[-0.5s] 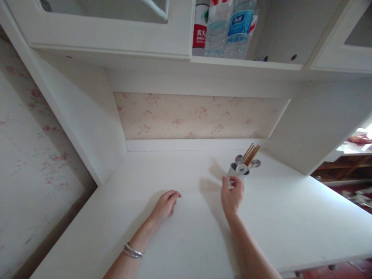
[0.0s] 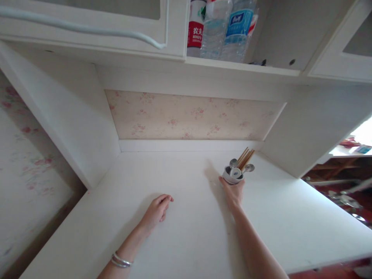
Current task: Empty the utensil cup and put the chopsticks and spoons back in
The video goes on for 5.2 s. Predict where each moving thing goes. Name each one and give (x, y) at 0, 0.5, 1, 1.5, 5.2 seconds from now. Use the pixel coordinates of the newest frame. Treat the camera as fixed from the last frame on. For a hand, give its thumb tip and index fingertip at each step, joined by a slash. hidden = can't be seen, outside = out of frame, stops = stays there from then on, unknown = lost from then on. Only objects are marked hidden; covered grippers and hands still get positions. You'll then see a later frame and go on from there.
perforated metal utensil cup: (232, 177) (196, 206) hidden hidden (191, 205)
white ceramic spoon: (235, 174) (199, 191) hidden hidden (146, 167)
left hand: (172, 197)/(173, 203) (175, 173)/(182, 171) (170, 176)/(173, 173) (163, 172)/(170, 172) (154, 152)/(155, 152)
right hand: (222, 177)/(237, 174) (190, 207)/(193, 200) unknown

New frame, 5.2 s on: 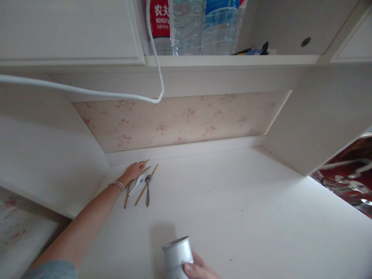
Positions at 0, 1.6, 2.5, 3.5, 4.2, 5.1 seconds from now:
perforated metal utensil cup: (178, 260) (180, 256) (160, 166) stops
left hand: (145, 165)/(146, 164) (134, 171)/(130, 168) (157, 214)/(148, 224) (159, 217)/(156, 228) stops
right hand: (190, 267)/(170, 255) (186, 259)/(179, 235) (156, 174)/(165, 161) (152, 229)/(156, 244) (150, 233)/(156, 246) (152, 233)/(157, 246)

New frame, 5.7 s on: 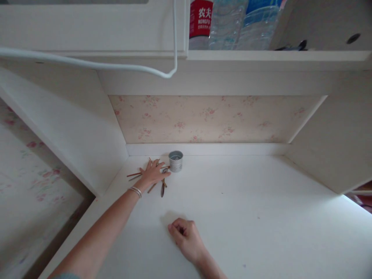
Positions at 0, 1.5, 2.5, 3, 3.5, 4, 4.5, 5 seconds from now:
perforated metal utensil cup: (176, 161) (176, 161) (176, 161) (177, 163) (187, 185) (191, 205) stops
light wooden chopstick: hidden (137, 225) (143, 217) stops
brown wooden chopstick: (146, 171) (120, 225) (126, 217) (126, 214) (131, 212) stops
light wooden chopstick: hidden (161, 199) (155, 210) (155, 209) (151, 220) stops
white ceramic spoon: hidden hidden hidden (141, 211) (132, 221) stops
steel spoon: (163, 184) hidden (141, 247) stops
left hand: (169, 173)/(164, 164) (142, 222)/(147, 210) (149, 212)/(151, 201) (145, 208)/(145, 200) (179, 242)/(184, 241) (191, 249)/(195, 255) (142, 216)/(141, 221) (144, 201)/(141, 209)
right hand: (170, 225)/(172, 238) (170, 229)/(170, 241) (176, 184)/(177, 172) (178, 164)/(179, 165) (191, 189)/(189, 188) (197, 217)/(193, 209) (210, 231)/(209, 225) (210, 231)/(207, 227)

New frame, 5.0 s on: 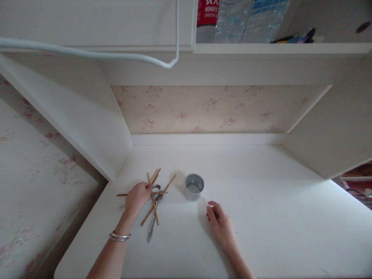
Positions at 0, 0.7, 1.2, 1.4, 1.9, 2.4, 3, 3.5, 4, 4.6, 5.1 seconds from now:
perforated metal utensil cup: (194, 187) (194, 187) (194, 187) (194, 187) (194, 187) (194, 186) (196, 193) hidden hidden (194, 199) (194, 198)
light wooden chopstick: (153, 198) (165, 175) (198, 160) (198, 167) (192, 170) (173, 181) stops
brown wooden chopstick: (142, 194) (142, 194) (142, 194) (142, 194) (142, 194) (142, 194) (142, 194) (138, 188) (197, 158) (198, 180) (197, 181)
left hand: (152, 184)/(149, 192) (163, 166)/(163, 173) (193, 155)/(193, 156) (194, 163)/(195, 164) (194, 172)/(194, 169) (201, 195)/(190, 175) (200, 207)/(196, 184) unknown
right hand: (209, 207)/(206, 205) (209, 206)/(206, 205) (209, 204)/(205, 204) (208, 203)/(204, 204) (208, 204)/(204, 206) (208, 203)/(205, 207) (140, 200)/(143, 196) (141, 192)/(141, 190) (191, 167)/(198, 163) (198, 175)/(195, 178) (194, 179)/(192, 180)

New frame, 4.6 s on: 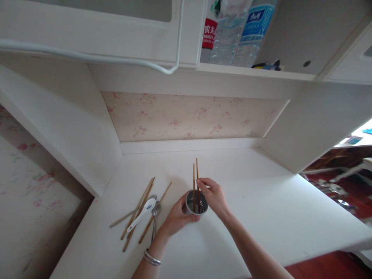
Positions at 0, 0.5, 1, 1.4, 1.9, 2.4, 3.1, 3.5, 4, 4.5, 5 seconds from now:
light wooden chopstick: (194, 188) (194, 188) (197, 184) (198, 185) (196, 185) (197, 188) (202, 188) stops
light wooden chopstick: (137, 208) (137, 208) (137, 208) (137, 208) (137, 208) (137, 208) (137, 208) (137, 208) (139, 200) (144, 186) (153, 168)
left hand: (201, 219)/(198, 193) (200, 218)/(197, 192) (200, 218)/(197, 193) (200, 219)/(197, 193) (200, 220)/(197, 193) (200, 221)/(197, 194) (192, 215)/(189, 193) (149, 188)/(149, 191) (146, 188)/(143, 191) (149, 175)/(150, 175) (156, 159)/(155, 157)
right hand: (199, 180)/(195, 183) (195, 184)/(192, 186) (196, 183)/(196, 191) (196, 179)/(196, 185) (196, 175)/(197, 183) (197, 179)/(196, 179) (196, 216)/(202, 190) (195, 218)/(199, 193) stops

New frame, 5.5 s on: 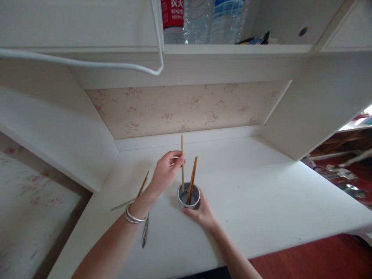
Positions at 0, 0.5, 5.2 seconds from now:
light wooden chopstick: (183, 164) (188, 176) (188, 179)
left hand: (184, 158)/(183, 155) (189, 173)/(191, 172) unknown
right hand: (184, 210)/(189, 186) (184, 209)/(190, 185) (186, 202)/(195, 178)

